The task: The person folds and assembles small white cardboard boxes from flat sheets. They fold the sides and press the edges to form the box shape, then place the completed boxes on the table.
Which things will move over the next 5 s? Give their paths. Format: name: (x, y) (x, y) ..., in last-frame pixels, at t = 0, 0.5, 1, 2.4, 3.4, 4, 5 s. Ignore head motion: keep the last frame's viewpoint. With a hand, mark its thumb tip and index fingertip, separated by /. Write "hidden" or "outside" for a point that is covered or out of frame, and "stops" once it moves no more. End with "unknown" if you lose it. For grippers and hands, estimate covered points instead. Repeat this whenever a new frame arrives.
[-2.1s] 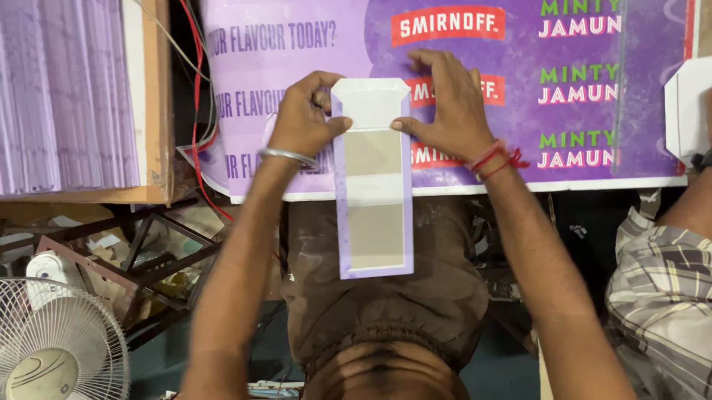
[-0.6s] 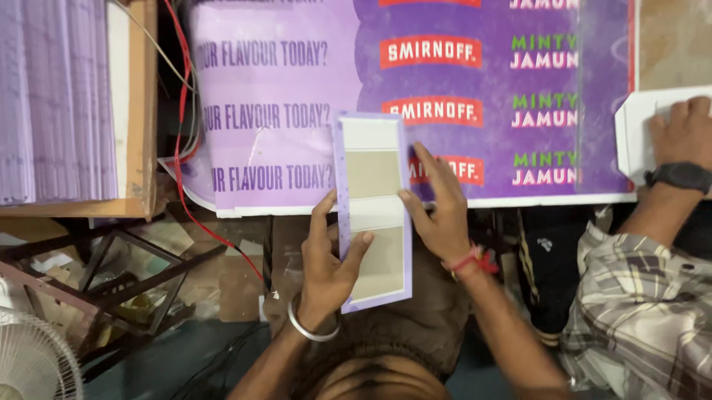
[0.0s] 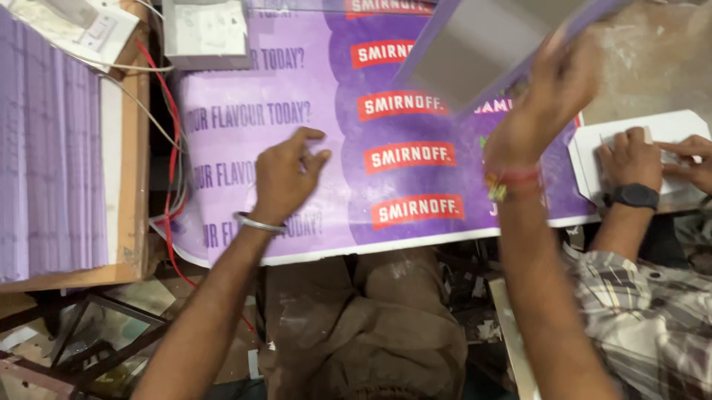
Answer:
left hand: (331, 154)/(323, 138) (335, 150)/(323, 138) (337, 150)/(324, 137) (337, 141)/(322, 143) (340, 142)/(328, 142) (341, 145)/(328, 145) (348, 156)/(342, 144)

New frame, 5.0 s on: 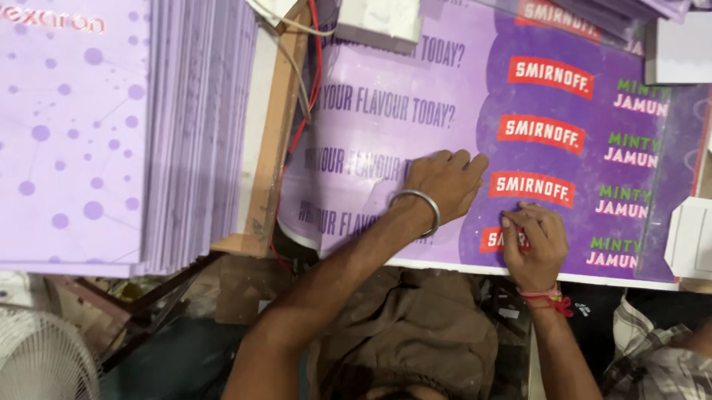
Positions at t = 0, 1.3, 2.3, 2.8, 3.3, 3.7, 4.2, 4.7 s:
left hand: (477, 177)/(475, 162) (483, 177)/(475, 165) (479, 172)/(470, 157) (478, 172)/(468, 155) (479, 173)/(472, 159) (479, 170)/(470, 157) (490, 170)/(479, 160) (489, 170)/(477, 160)
right hand: (505, 213)/(508, 209) (615, 278)/(628, 276) unknown

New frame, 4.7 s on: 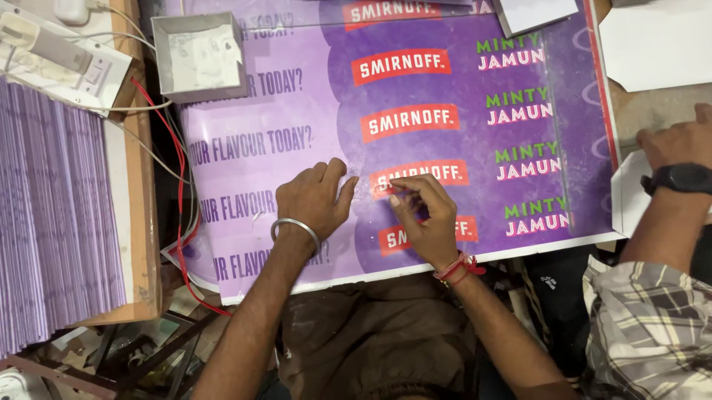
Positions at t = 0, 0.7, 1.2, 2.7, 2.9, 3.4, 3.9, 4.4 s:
white box sheet with grey panels: (659, 184) (659, 184) (395, 108) (398, 260) (390, 248) (379, 228) (376, 230) (374, 236)
left hand: (353, 180)/(340, 175) (352, 183)/(339, 178) (348, 179)/(336, 181) (333, 227)/(330, 202) (331, 222)/(327, 197) (340, 233)/(331, 203) (418, 235)/(366, 186) (426, 239)/(368, 192)
right hand: (392, 196)/(395, 182) (387, 187)/(395, 169) (346, 154)/(359, 89) (404, 224)/(389, 175) (405, 217)/(396, 174) (397, 208)/(395, 185) (400, 205)/(394, 191) (401, 206)/(397, 192)

